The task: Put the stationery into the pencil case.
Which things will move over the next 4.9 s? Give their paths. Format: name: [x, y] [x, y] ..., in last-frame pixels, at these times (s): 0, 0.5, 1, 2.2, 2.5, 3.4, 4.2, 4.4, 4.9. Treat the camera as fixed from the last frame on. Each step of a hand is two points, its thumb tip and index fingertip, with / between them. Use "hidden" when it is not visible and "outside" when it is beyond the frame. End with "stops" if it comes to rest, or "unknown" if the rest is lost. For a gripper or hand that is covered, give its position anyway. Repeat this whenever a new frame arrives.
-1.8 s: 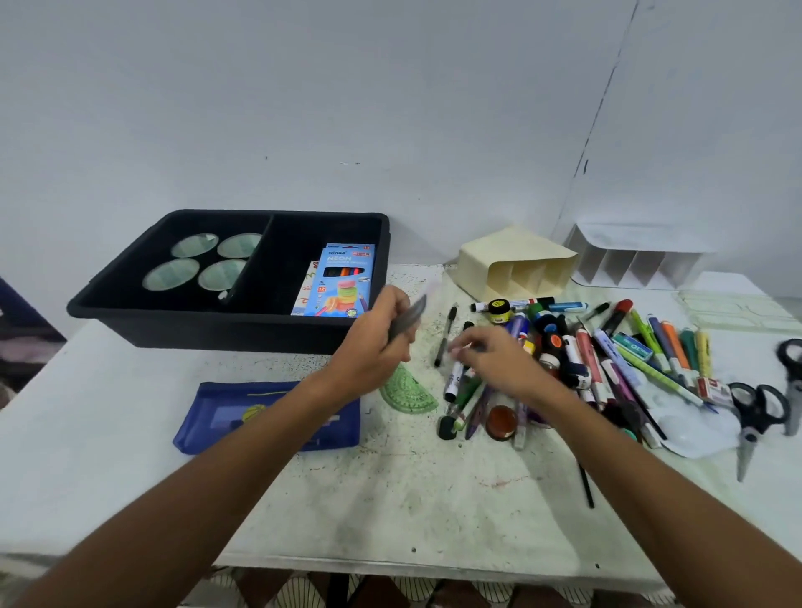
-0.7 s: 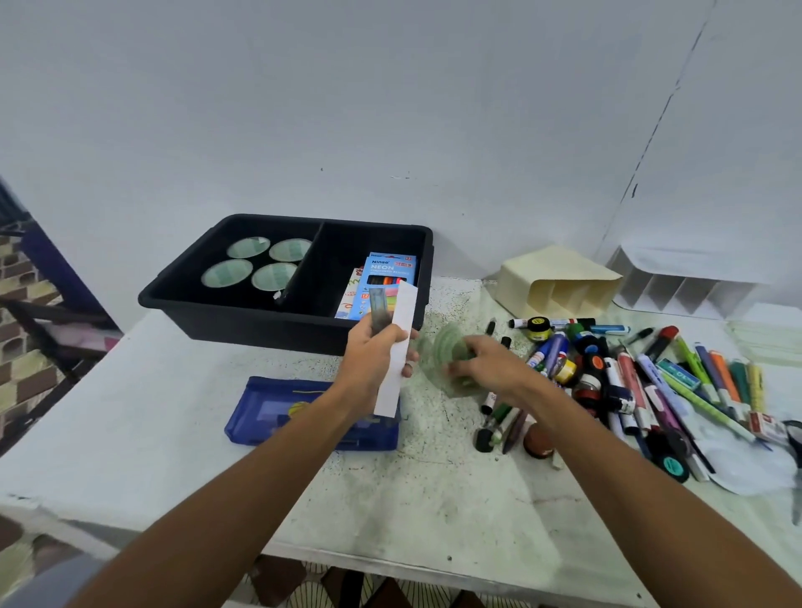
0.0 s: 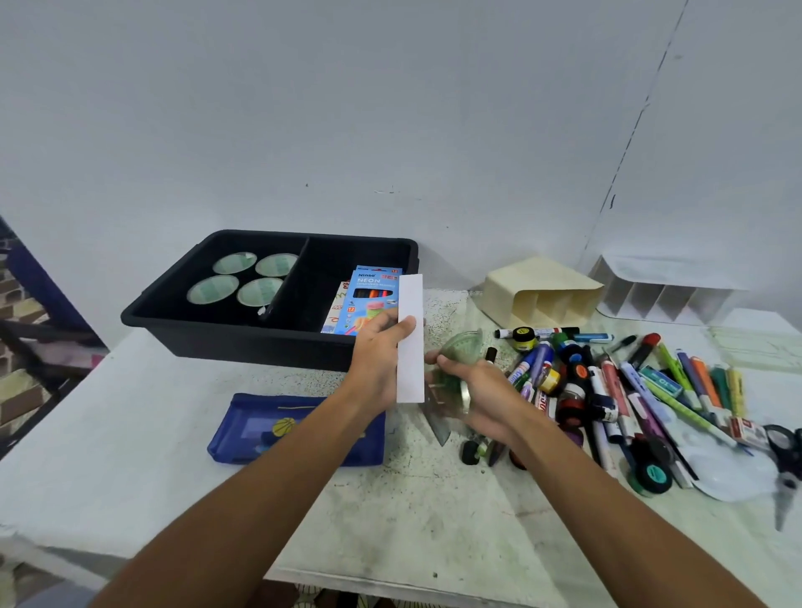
blue mesh pencil case: [297, 430] [297, 430] [297, 430] [302, 430] [310, 432] [323, 440] [324, 424] stops
white and metal rulers: [411, 341] [424, 350] [427, 362] [348, 394] [346, 395] hidden [319, 440] stops
green protractor: [459, 360] [461, 349] [458, 351] [367, 362] [364, 365] [299, 417] hidden hidden hidden
left hand: [414, 320]/[418, 315] [424, 333]/[419, 305] [402, 333]/[396, 312] [257, 389]/[268, 406] [266, 398]/[275, 403] [261, 434]/[282, 395] [279, 383]/[285, 381] [280, 368]/[277, 373] [475, 460]/[475, 423]
right hand: [435, 361]/[421, 360] [439, 338]/[417, 347] [428, 378]/[415, 363] [357, 413]/[342, 395] [350, 417]/[337, 396] [325, 421]/[314, 421] [354, 387]/[333, 384] [409, 377]/[384, 374] [513, 447]/[513, 425]

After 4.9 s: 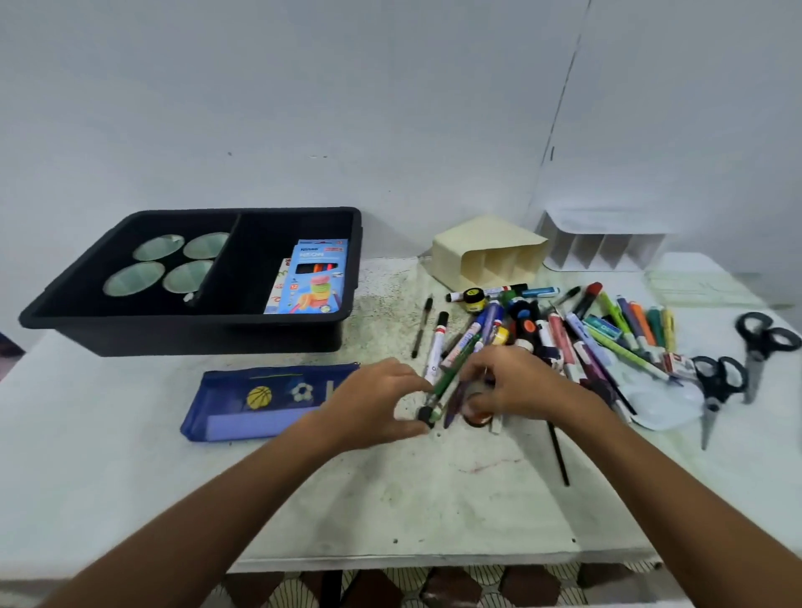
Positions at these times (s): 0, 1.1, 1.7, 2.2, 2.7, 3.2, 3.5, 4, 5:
dark green pen: [454, 370] [448, 374] [434, 355] [393, 336] [417, 392] [377, 339] [379, 345] [409, 363] [523, 361]
pale green pen: [446, 396] [476, 310] [465, 370] [510, 289] [503, 377] [467, 400] [444, 389] [439, 389] [521, 373]
purple pen: [454, 404] [454, 404] [454, 404] [496, 279] [495, 320] [462, 345] [452, 350] [446, 339] [547, 326]
small black eraser: [426, 415] [426, 415] [426, 415] [426, 415] [416, 409] [417, 352] [422, 354] [423, 362] hidden
left hand: [429, 424]/[427, 388] [429, 394]/[423, 384] [428, 354]/[423, 358] [407, 309]/[416, 306] [426, 417]/[422, 398] [419, 364]/[404, 332] [394, 339]/[403, 318] [363, 294]/[395, 303] [438, 388]/[436, 383]
right hand: [465, 407]/[464, 386] [468, 297]/[468, 297] [466, 376]/[442, 367] [497, 289]/[488, 290] [464, 323]/[476, 329] [418, 344]/[414, 352] [423, 351]/[407, 343] [408, 339]/[412, 344] [489, 334]/[496, 334]

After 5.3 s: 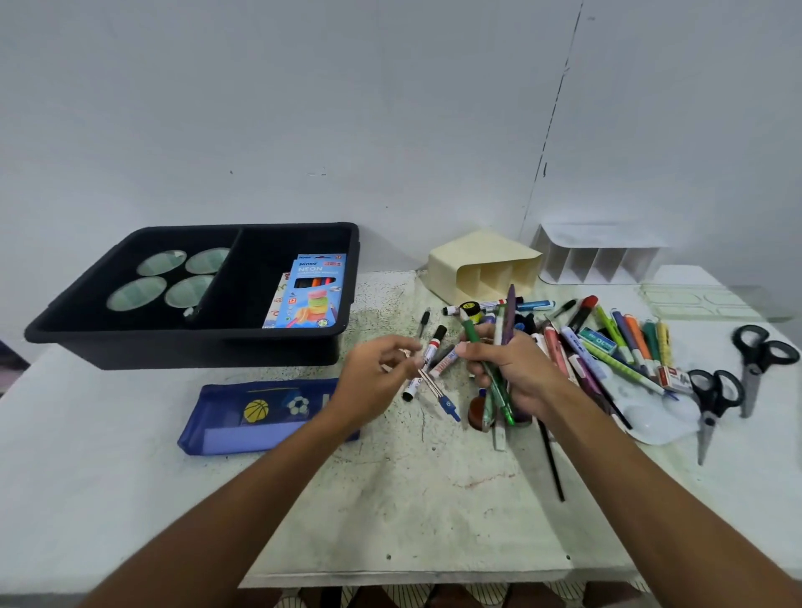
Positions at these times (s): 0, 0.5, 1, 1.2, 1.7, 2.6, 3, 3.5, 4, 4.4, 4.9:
blue mesh pencil case: [268, 416] [268, 416] [274, 416] [275, 417] [266, 423] [267, 425] [279, 425] [278, 429] [272, 425] [284, 416] [287, 406]
dark green pen: [487, 370] [454, 414] [381, 430] [360, 419] [355, 407] [369, 407] [275, 350] hidden hidden hidden hidden
pale green pen: [493, 376] [448, 414] [371, 420] [338, 392] [339, 388] [360, 406] [283, 310] hidden hidden hidden hidden
purple pen: [508, 328] [461, 358] [360, 368] [333, 363] [331, 351] [341, 355] [288, 283] hidden hidden hidden hidden
metal and blue drawing compass: [437, 392] [432, 385] [329, 405] [293, 387] [281, 388] [285, 402] [185, 330] hidden hidden hidden hidden
left hand: [419, 361]/[421, 347] [403, 326]/[392, 325] [265, 413]/[253, 376] [245, 397]/[233, 380] [207, 376]/[210, 400] [244, 428]/[252, 398] [245, 441]/[254, 397] [239, 439]/[250, 397] [224, 444]/[242, 378] [224, 407]/[225, 391] [224, 393]/[224, 381]
right hand: [451, 354]/[456, 344] [412, 375]/[420, 375] [333, 409]/[333, 410] [312, 401]/[303, 399] [308, 392]/[303, 392] [313, 399]/[312, 396] [238, 318]/[245, 316] [280, 427]/[285, 412] [300, 372]/[301, 364] [360, 394]/[363, 370] [362, 388]/[373, 378]

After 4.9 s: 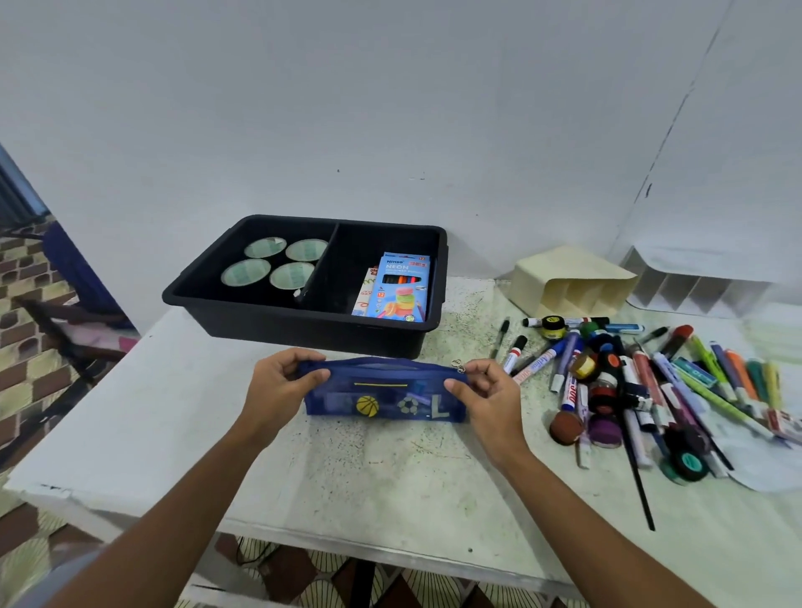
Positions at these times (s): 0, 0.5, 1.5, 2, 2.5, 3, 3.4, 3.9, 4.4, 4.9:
blue mesh pencil case: [383, 390] [383, 391] [385, 392] [387, 393] [387, 391] [388, 389] [390, 393] [392, 390] [400, 395] [392, 394]
left hand: [323, 370]/[325, 359] [425, 380]/[426, 360] [447, 366]/[464, 370] [456, 375]/[464, 361] [447, 371]/[450, 360] [446, 350]/[446, 350] [448, 371]/[439, 354] [436, 361]/[424, 344] [368, 357]/[354, 336] [330, 363]/[319, 347]
right hand: [449, 384]/[462, 376] [442, 390]/[453, 380] [446, 399]/[452, 381] [446, 401]/[451, 387] [460, 394]/[458, 385] [458, 382]/[456, 368] [455, 386]/[455, 367] [464, 381]/[459, 378] [469, 371]/[467, 372] [467, 374]/[465, 373]

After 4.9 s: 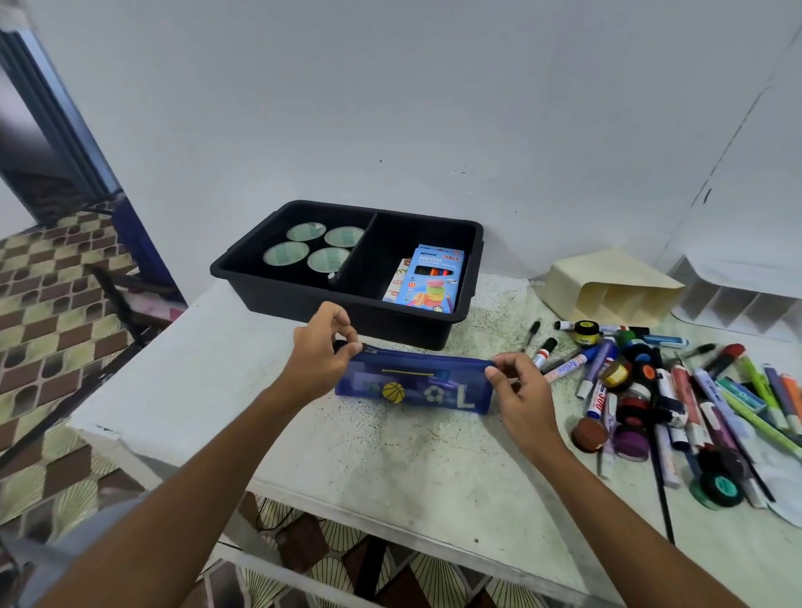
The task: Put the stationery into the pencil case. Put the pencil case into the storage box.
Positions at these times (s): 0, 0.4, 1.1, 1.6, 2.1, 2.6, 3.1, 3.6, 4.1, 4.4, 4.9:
blue mesh pencil case: [414, 380] [413, 376] [411, 384] [416, 285] [422, 251] [429, 276] [437, 283] [436, 268] stops
left hand: [356, 344]/[347, 328] [328, 335]/[316, 324] [361, 376]/[358, 357] [361, 263]/[334, 236] [420, 262]/[396, 216] [418, 270]/[425, 239] [436, 276]/[430, 249] [437, 325]/[440, 272] [544, 344]/[543, 312] [759, 464]/[769, 431] outside
right hand: [490, 368]/[488, 367] [493, 369]/[489, 368] [456, 400]/[447, 385] [464, 312]/[457, 297] [440, 275]/[439, 262] [461, 266]/[474, 243] [457, 283]/[462, 260] [434, 296]/[445, 285] [575, 333]/[579, 308] outside outside

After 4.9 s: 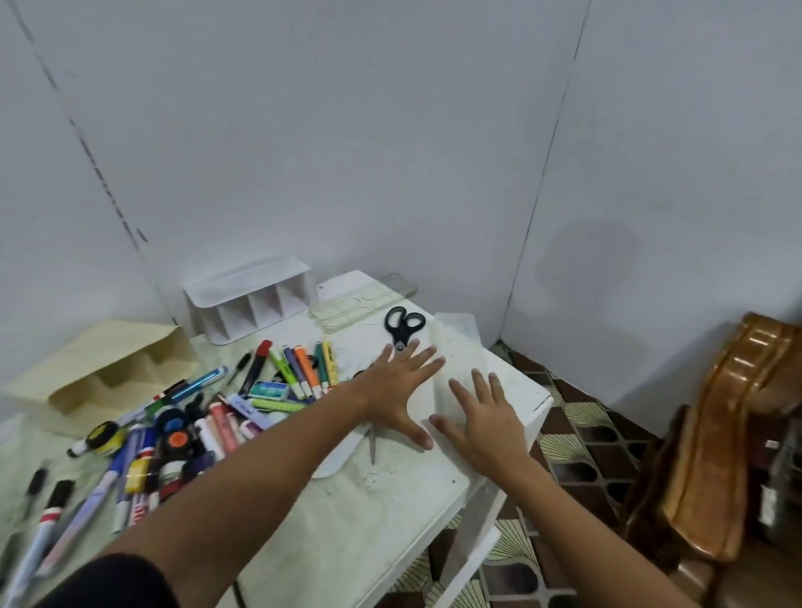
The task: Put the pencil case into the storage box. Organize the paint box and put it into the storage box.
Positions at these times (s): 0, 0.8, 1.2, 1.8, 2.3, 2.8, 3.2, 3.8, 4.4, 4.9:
clear plastic paint box: [461, 376] [433, 344] [272, 391] outside outside outside stops
brown paint jar: [120, 590] [120, 590] [120, 590] [120, 590] [120, 590] [114, 585] [107, 581] outside outside outside
purple paint jar: [173, 545] [173, 545] [173, 545] [173, 545] [173, 545] [177, 548] [186, 539] outside outside outside
left hand: [432, 441]/[443, 355] [395, 376]/[415, 294] [227, 448]/[226, 350] outside outside [114, 606]/[111, 541] [102, 588]/[101, 551] outside outside outside
right hand: [432, 414]/[451, 375] [489, 313]/[460, 328] [253, 358]/[267, 329] outside outside [161, 569]/[148, 526] [173, 558]/[164, 517] outside outside outside

